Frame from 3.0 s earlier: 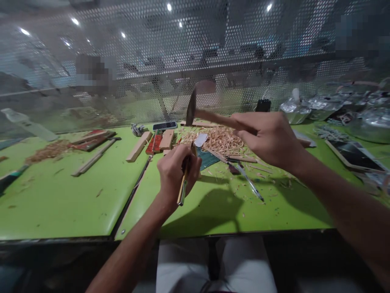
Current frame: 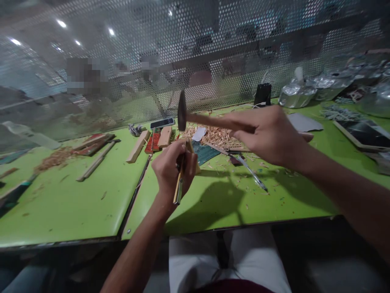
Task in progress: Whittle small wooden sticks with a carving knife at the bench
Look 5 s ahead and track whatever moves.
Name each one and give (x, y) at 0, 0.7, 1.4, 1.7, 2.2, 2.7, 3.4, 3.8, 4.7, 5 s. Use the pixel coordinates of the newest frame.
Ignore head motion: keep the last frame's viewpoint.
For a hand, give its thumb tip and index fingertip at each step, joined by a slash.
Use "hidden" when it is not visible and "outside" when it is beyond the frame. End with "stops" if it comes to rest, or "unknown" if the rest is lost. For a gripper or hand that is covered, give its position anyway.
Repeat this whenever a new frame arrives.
wooden-handled hammer: (254, 139) (272, 149) (288, 161) stops
yellow-handled carving knife: (179, 181) (181, 169) (178, 189) (202, 161) (202, 149) (202, 140) (203, 143) (204, 144) (203, 141) (206, 137)
small wooden block being carved: (191, 153) (193, 159) (195, 160) (196, 160) (196, 159) (197, 162) stops
left hand: (188, 153)/(185, 164) (189, 151)/(186, 153) unknown

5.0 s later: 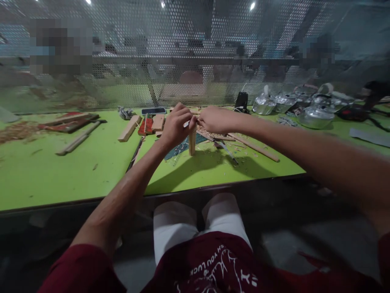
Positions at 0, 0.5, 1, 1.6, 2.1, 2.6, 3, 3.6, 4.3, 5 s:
yellow-handled carving knife: (199, 122) hidden hidden (192, 124) (194, 127) (195, 128) (196, 131) (198, 132) (198, 144) (192, 152)
small wooden block being carved: (192, 140) (195, 140) (188, 139) (189, 139) (190, 140) (190, 139) (189, 139) (189, 140) (182, 150) (179, 154)
left hand: (197, 117)/(191, 126) (203, 123)/(207, 121) (189, 122)/(193, 119) (188, 123)/(192, 119) (190, 123)/(195, 121) (191, 124)/(196, 121) (188, 123)/(193, 119) (186, 123)/(190, 117) (192, 136)/(192, 138) (190, 150)/(194, 144)
right hand: (198, 125)/(200, 126) (203, 122)/(207, 126) (191, 123)/(194, 127) (191, 124)/(191, 126) (194, 128)/(193, 130) (195, 129)/(193, 131) (198, 135)/(193, 130) (198, 134)/(193, 132) (194, 149)/(197, 154) (189, 160)/(194, 165)

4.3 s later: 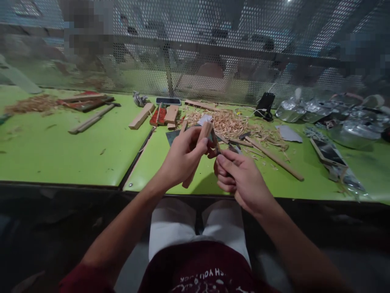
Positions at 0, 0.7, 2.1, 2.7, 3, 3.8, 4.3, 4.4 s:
yellow-handled carving knife: (218, 150) (212, 159) (217, 171) (214, 169) (213, 168) (222, 162) (227, 159) (228, 158)
small wooden block being carved: (197, 153) (194, 157) (198, 160) (198, 161) (197, 160) (207, 162) (214, 156) (215, 157)
left hand: (212, 138)/(211, 141) (207, 155)/(213, 148) (209, 159)/(217, 151) (209, 164)/(215, 163) (209, 162)/(216, 158) (212, 168)/(212, 166) (222, 149)/(214, 150) (222, 147)/(216, 150)
right hand: (213, 155)/(215, 160) (208, 170)/(212, 176) (215, 179)/(213, 183) (216, 180)/(217, 185) (215, 180)/(215, 184) (221, 171)/(218, 177) (226, 166)/(220, 167) (228, 166)/(222, 165)

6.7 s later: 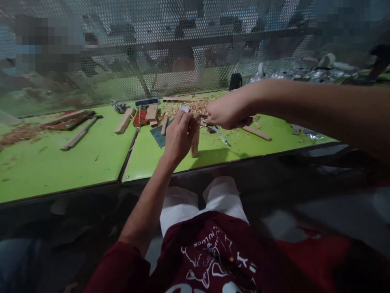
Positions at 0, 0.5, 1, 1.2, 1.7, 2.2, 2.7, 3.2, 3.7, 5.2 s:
yellow-handled carving knife: (206, 116) (200, 114) (202, 117) (202, 121) (206, 127) (205, 125) (202, 122) (200, 122) (198, 123) (204, 157)
small wooden block being carved: (196, 140) (193, 140) (194, 138) (194, 138) (197, 140) (196, 139) (194, 140) (192, 138) (190, 137) (188, 137)
left hand: (197, 123)/(194, 122) (195, 120)/(191, 124) (195, 121)/(192, 124) (196, 120)/(192, 124) (199, 123)/(198, 126) (197, 125)/(196, 126) (194, 125)/(193, 126) (191, 137)/(189, 142) (195, 148)/(193, 149) (192, 154)/(192, 151)
right hand: (220, 127)/(221, 129) (210, 121)/(222, 128) (210, 124)/(220, 132) (207, 128)/(218, 137) (210, 135)/(211, 141) (207, 136)/(209, 142) (218, 131)/(224, 137) unknown

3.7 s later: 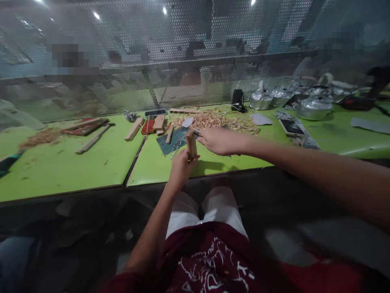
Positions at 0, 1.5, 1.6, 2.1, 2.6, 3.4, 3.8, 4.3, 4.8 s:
yellow-handled carving knife: (199, 134) (204, 166) (204, 167) (201, 165) hidden hidden (198, 151) (197, 152) (198, 142)
small wooden block being carved: (191, 146) (190, 146) (190, 145) (189, 144) (190, 146) (192, 148) (194, 149) (193, 152) (195, 155)
left hand: (196, 156)/(194, 158) (192, 162)/(193, 160) (192, 162)/(192, 160) (192, 162)/(192, 160) (193, 162)/(191, 160) (187, 131)/(187, 138) (186, 131)/(185, 141) stops
right hand: (198, 141)/(206, 148) (185, 140)/(191, 146) (186, 140)/(190, 145) (185, 139)/(188, 144) (190, 138)/(189, 146) (194, 151)/(196, 150) (194, 152)/(197, 152) (198, 155)/(196, 157) (203, 150)/(209, 159)

